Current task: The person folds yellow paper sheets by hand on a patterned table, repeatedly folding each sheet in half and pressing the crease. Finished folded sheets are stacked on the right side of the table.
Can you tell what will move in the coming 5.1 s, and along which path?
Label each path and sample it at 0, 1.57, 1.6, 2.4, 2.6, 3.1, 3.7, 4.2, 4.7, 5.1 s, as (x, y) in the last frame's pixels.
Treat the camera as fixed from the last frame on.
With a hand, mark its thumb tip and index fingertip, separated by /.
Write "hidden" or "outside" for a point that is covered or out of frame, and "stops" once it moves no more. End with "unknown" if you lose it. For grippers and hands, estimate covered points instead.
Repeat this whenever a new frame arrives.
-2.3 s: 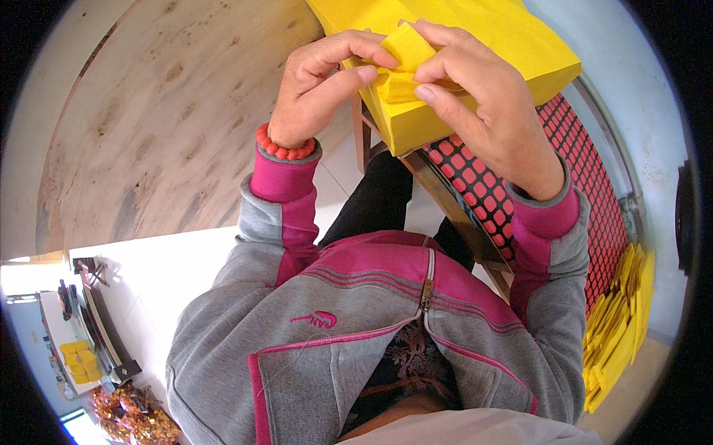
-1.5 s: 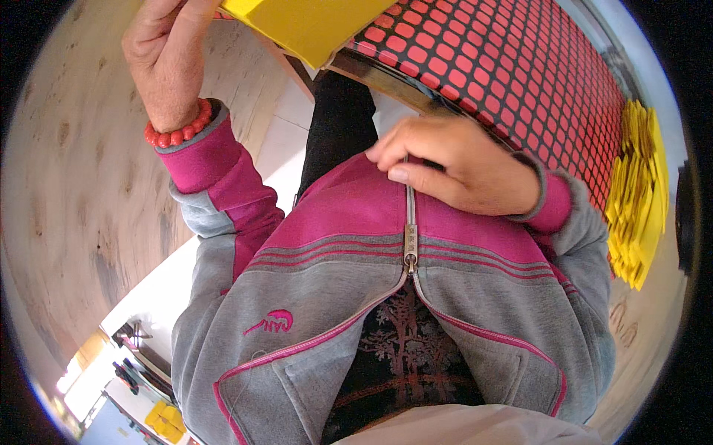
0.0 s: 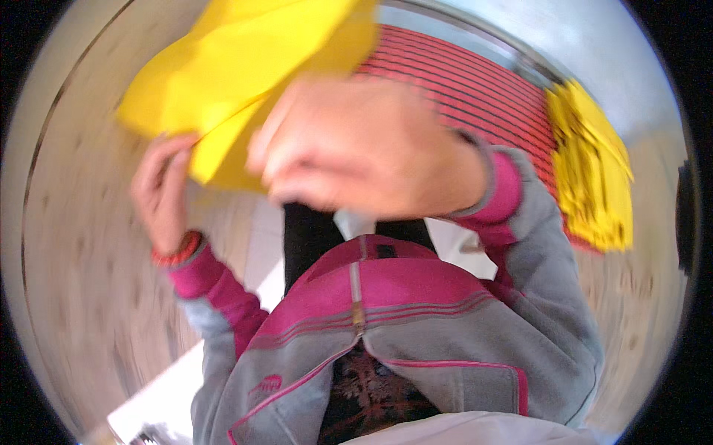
yellow paper sheets: (239, 72) (204, 116) (204, 116) (203, 112) (204, 112) (206, 115) (202, 114) (201, 113) (202, 114) (240, 148)
left hand: (177, 154)/(188, 144) (182, 145)/(181, 139) (184, 147)/(184, 140) (186, 141)/(178, 133) (187, 148)/(192, 139) (194, 144)/(190, 139) (187, 154)/(197, 141) (190, 155)/(201, 136) (203, 152)/(201, 138) (182, 133)/(176, 132)
right hand: (288, 190)/(287, 178) (231, 140)/(224, 125) (231, 140)/(225, 125) (232, 129)/(226, 116) (233, 134)/(228, 122) (228, 126)/(225, 110) (228, 133)/(227, 121) (227, 133)/(228, 123) (228, 136)/(226, 121) (283, 169)/(278, 152)

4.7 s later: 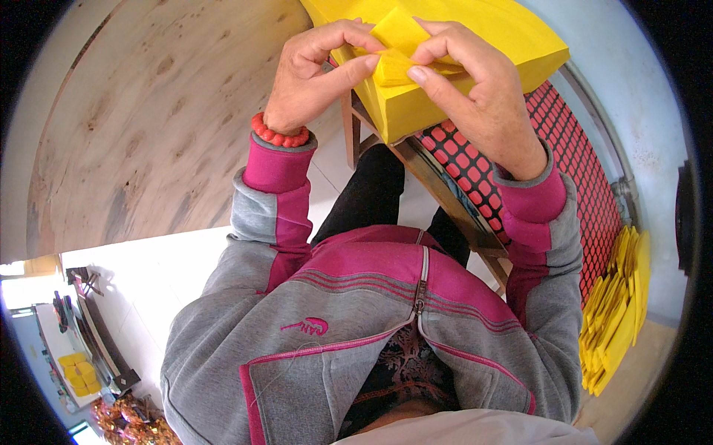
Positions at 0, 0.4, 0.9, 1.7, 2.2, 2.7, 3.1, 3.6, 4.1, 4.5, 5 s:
yellow paper sheets: (401, 36) (403, 89) (399, 98) (429, 35) (412, 42) stops
left hand: (369, 66)/(377, 53) (360, 35)/(356, 30) (357, 34)/(360, 35) (363, 55)/(387, 57) (354, 54)/(386, 55) (371, 62)/(381, 54) (372, 43)/(373, 35) (375, 60)/(377, 53) (374, 51)/(376, 44) (373, 57)/(376, 50) (375, 66)/(377, 52)
right hand: (419, 73)/(425, 59) (477, 143)/(481, 127) (455, 192)/(462, 183) (432, 232)/(438, 219) (432, 87)/(428, 68) (430, 78)/(437, 66) stops

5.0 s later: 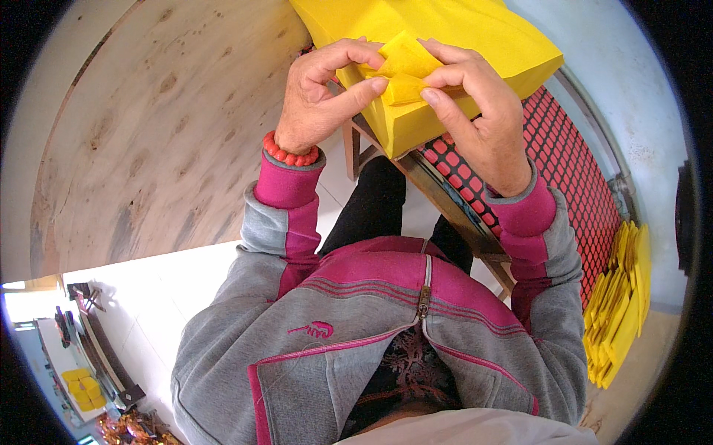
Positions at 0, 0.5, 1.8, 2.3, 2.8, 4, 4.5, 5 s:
yellow paper sheets: (412, 58) (411, 54) (410, 58) (414, 58) (414, 57) (415, 91) (435, 49) (430, 42)
left hand: (377, 83)/(378, 69) (372, 64)/(371, 59) (366, 84)/(379, 75) (375, 67)/(367, 55) (367, 81)/(388, 77) (350, 60)/(371, 53) (361, 74)/(380, 75) (367, 72)/(390, 75)
right hand: (432, 93)/(437, 83) (431, 92)/(435, 79) (431, 94)/(438, 85) (433, 91)/(446, 75) (431, 93)/(440, 82) (459, 193)/(470, 181) (437, 227)/(442, 215) (484, 126)/(488, 108)

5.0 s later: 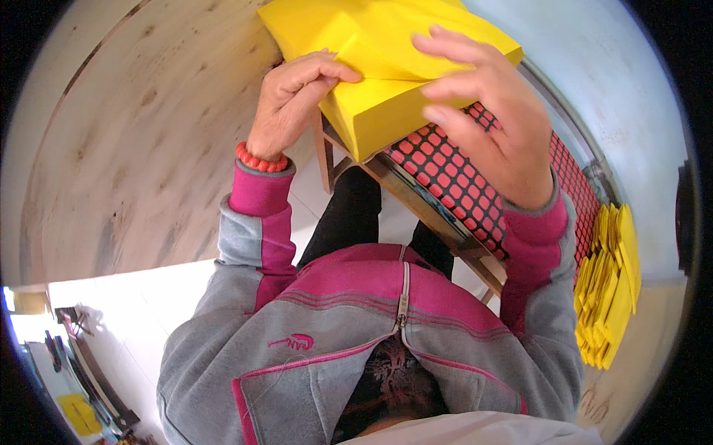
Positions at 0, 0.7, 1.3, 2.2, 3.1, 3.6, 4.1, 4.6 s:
yellow paper sheets: (384, 47) (367, 59) (371, 60) (365, 63) stops
left hand: (327, 80)/(349, 81) (323, 87)/(347, 83) (330, 79)/(331, 69) (330, 84)/(331, 77) (323, 80)/(327, 73) (330, 73)/(324, 63) (328, 87)/(332, 79) (326, 75)/(324, 67)
right hand: (435, 117)/(436, 98) (391, 93)/(389, 79) (392, 89)/(394, 76) (387, 90)/(387, 80) stops

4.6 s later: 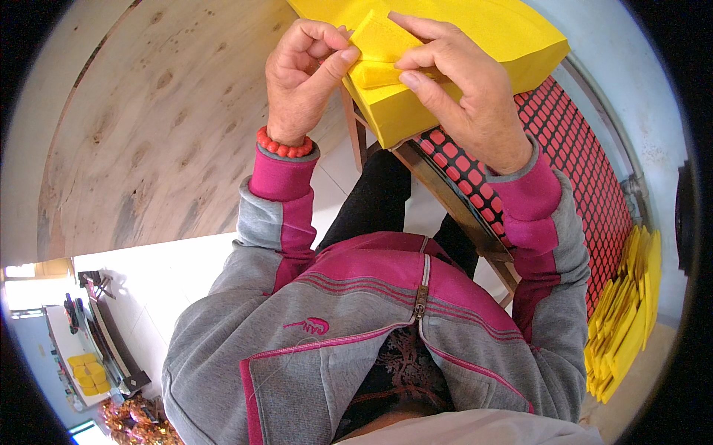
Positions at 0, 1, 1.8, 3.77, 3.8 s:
yellow paper sheets: (390, 40) (388, 41) (404, 91) (414, 44) (411, 45)
left hand: (348, 54)/(345, 46) (350, 59)/(350, 49) (324, 54)/(346, 44) (368, 67)/(392, 71) (367, 67)/(392, 70)
right hand: (411, 75)/(413, 61) (411, 77)/(413, 65) (418, 63)/(419, 49) (423, 94)/(417, 66) (425, 94)/(418, 68)

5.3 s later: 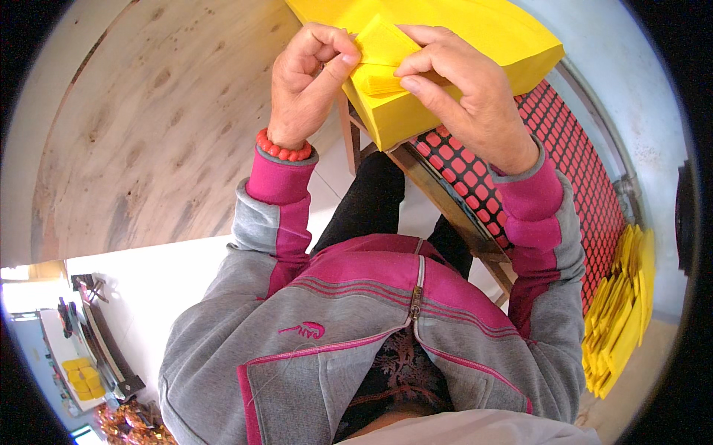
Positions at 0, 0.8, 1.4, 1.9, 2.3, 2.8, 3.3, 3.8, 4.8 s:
yellow paper sheets: (390, 47) (393, 46) (395, 45) (394, 46) (393, 45) (398, 49) (393, 47) (384, 80) (412, 46)
left hand: (352, 58)/(352, 50) (360, 62)/(357, 54) (353, 76)/(362, 68) (360, 62)/(354, 53) (354, 66)/(365, 57) (359, 66)/(359, 57) (352, 70)/(363, 60) (335, 64)/(358, 54) (332, 54)/(353, 49)
right hand: (413, 81)/(412, 71) (416, 79)/(422, 66) (413, 81)/(415, 70) (411, 84)/(413, 62) (412, 82)/(414, 71) (412, 79)/(416, 63) (413, 79)/(416, 69) (412, 81)/(422, 72) (472, 194)/(480, 188)

